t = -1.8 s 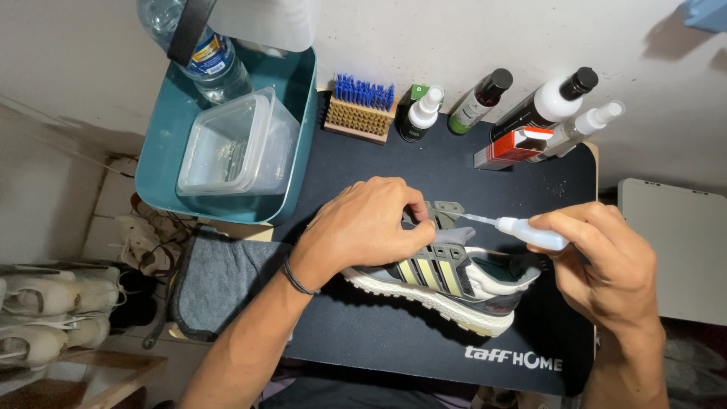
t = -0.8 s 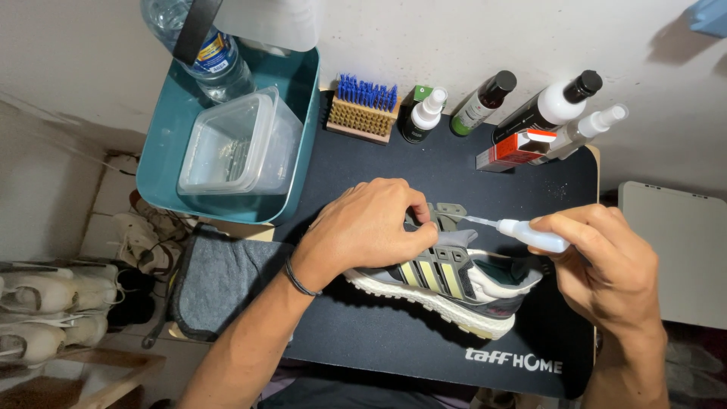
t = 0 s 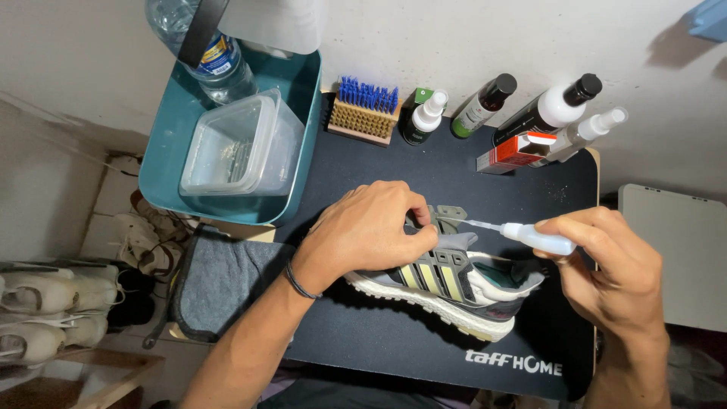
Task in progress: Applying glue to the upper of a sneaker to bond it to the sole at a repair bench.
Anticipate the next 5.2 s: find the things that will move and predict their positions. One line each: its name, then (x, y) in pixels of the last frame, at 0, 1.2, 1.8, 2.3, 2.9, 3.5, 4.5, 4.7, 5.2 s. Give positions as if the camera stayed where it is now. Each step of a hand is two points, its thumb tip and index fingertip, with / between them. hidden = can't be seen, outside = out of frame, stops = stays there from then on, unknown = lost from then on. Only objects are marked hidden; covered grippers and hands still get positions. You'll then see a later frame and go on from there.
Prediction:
grey sneaker with pale yellow stripes: (432, 276) (433, 278) (438, 280) (441, 280) (438, 283) (435, 284) (432, 280) (456, 283) (493, 276)
small glue bottle with long thin nozzle: (540, 239) (562, 230) (546, 238) (547, 216) (531, 190) (536, 193) stops
left hand: (426, 229)/(420, 242) (427, 231)/(422, 244) (441, 235)/(428, 241) (448, 237)/(435, 242) (443, 240)/(431, 244) (439, 241)/(428, 246) (423, 248)/(426, 240) (434, 251)/(435, 247) (438, 271)/(445, 258)
right hand: (565, 233)/(545, 230) (566, 236)/(571, 223) (550, 249)/(555, 237) (528, 223)/(543, 208) (516, 197)/(539, 190) (499, 216)/(499, 221) (488, 323)/(483, 251) (517, 306)/(523, 237) (568, 245)/(603, 187)

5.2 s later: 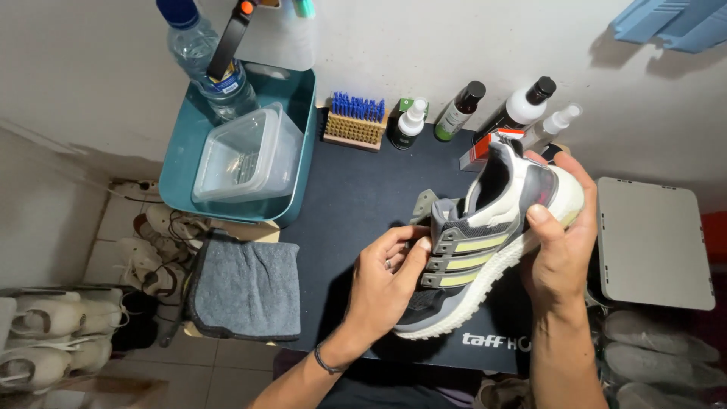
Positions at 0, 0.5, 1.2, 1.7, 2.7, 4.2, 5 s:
grey sneaker with pale yellow stripes: (475, 244) (462, 246) (460, 243) (455, 232) (442, 198) (436, 249) (426, 256)
left hand: (427, 242)/(433, 234) (424, 261)/(421, 251) (423, 266)/(422, 257) (426, 282)/(426, 274) (412, 235)/(426, 193) (419, 250)/(420, 219) (413, 242)/(425, 223)
right hand: (534, 209)/(560, 161) (507, 193)/(514, 175) (420, 270)/(519, 184) (443, 257)/(478, 177) (454, 237)/(448, 159) (427, 260)/(506, 226) (445, 250)/(458, 234)

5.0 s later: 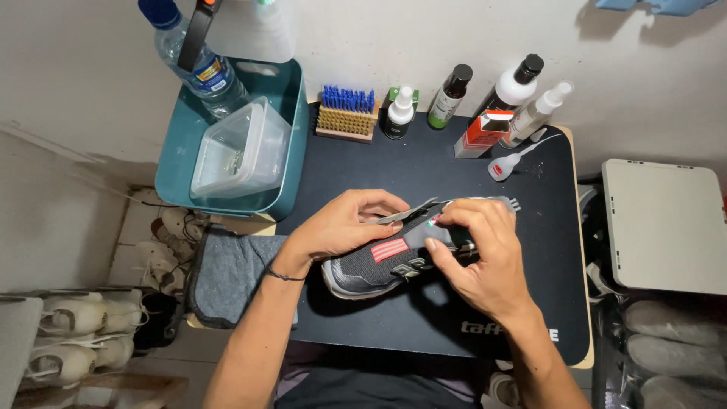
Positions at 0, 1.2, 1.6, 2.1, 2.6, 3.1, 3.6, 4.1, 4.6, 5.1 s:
grey sneaker with pale yellow stripes: (411, 244) (406, 243) (400, 230) (398, 222) (395, 224) (396, 232) (397, 236) (395, 248) (409, 241) (416, 223)
left hand: (399, 231)/(412, 212) (387, 216)/(402, 210) (386, 199)/(391, 205) (383, 192)/(383, 200) (387, 198)/(385, 205) (393, 212)/(399, 209) (393, 221)/(400, 208) (389, 173)/(402, 201) (409, 182)/(400, 193) (389, 178)/(373, 183)
right hand: (429, 237)/(441, 220) (433, 215)/(434, 232) (437, 185)/(436, 209) (436, 171)/(435, 195) (436, 173)/(437, 203) (436, 186)/(437, 220) (439, 199)/(440, 231) (447, 226)/(431, 244) (462, 205)/(443, 211) (446, 190)/(439, 188)

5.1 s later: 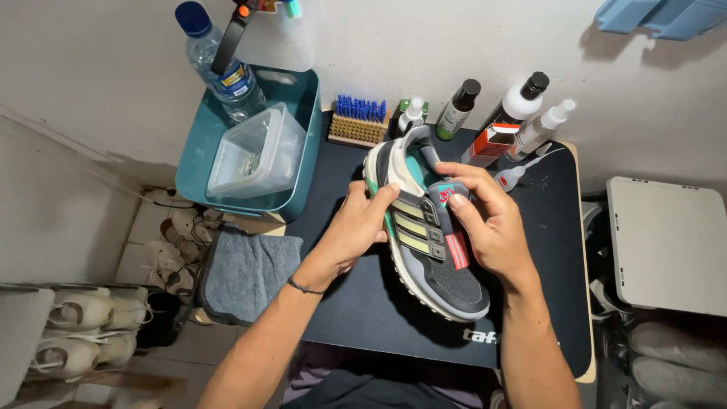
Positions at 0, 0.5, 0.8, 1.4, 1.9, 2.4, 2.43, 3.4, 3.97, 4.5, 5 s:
grey sneaker with pale yellow stripes: (423, 227) (426, 236) (435, 237) (433, 234) (440, 234) (442, 235) (441, 235) (443, 214) (449, 209) stops
left hand: (398, 183)/(382, 189) (379, 234)/(370, 265) (390, 208)/(416, 205) (396, 255)/(402, 224) (411, 256)/(411, 232) (424, 255)/(441, 213) (423, 257)/(441, 212) (438, 247)/(442, 191) (450, 198)/(439, 197) (449, 205)/(434, 206) (447, 204)/(434, 207)
right hand: (453, 195)/(446, 194) (442, 200)/(424, 193) (443, 194)/(424, 187) (434, 209)/(462, 195) (437, 213)/(449, 196) (437, 217)/(458, 200) (436, 217)/(459, 201) (458, 227)/(466, 208) (468, 207)/(466, 207) (462, 212)/(462, 215) (460, 212)/(460, 218)

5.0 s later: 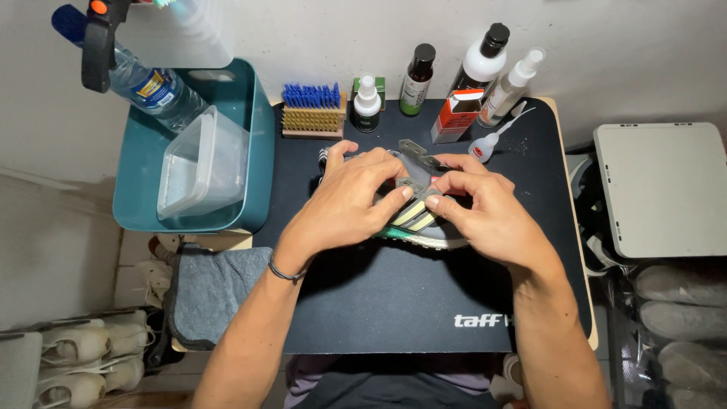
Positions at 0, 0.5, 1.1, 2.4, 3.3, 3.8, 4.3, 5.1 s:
grey sneaker with pale yellow stripes: (416, 201) (415, 201) (415, 202) (417, 203) (416, 215) (415, 224) (416, 217) (409, 233)
left hand: (410, 194)/(398, 198) (411, 194)/(399, 198) (410, 195)/(402, 198) (409, 200)/(392, 203) (394, 250)/(388, 224) (391, 247)/(393, 231) (393, 252)/(399, 244) (381, 275)/(389, 268)
right hand: (427, 200)/(429, 206) (424, 203)/(428, 206) (424, 203)/(426, 204) (448, 204)/(443, 204) (427, 253)/(436, 220) (431, 260)/(443, 234) (432, 249)/(441, 247) (426, 271)/(434, 269)

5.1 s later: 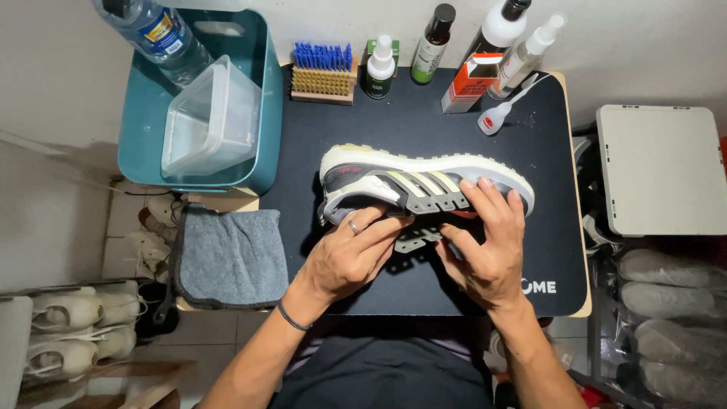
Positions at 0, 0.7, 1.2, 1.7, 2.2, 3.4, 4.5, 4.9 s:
grey sneaker with pale yellow stripes: (423, 193) (424, 189) (426, 186) (431, 194) (418, 169) (404, 164) (412, 158) (414, 161)
left hand: (395, 232)/(403, 225) (407, 223)/(394, 219) (400, 205)/(396, 162) (377, 209)/(394, 151) (368, 192)/(378, 138) (368, 177)/(380, 137) (363, 174)/(377, 141) (363, 173)/(379, 137)
right hand: (437, 232)/(445, 230) (437, 231)/(447, 227) (438, 231)/(446, 225) (439, 233)/(443, 232) (438, 214)/(442, 205) (424, 183)/(421, 181) (433, 205)/(425, 201) (427, 212)/(423, 209)

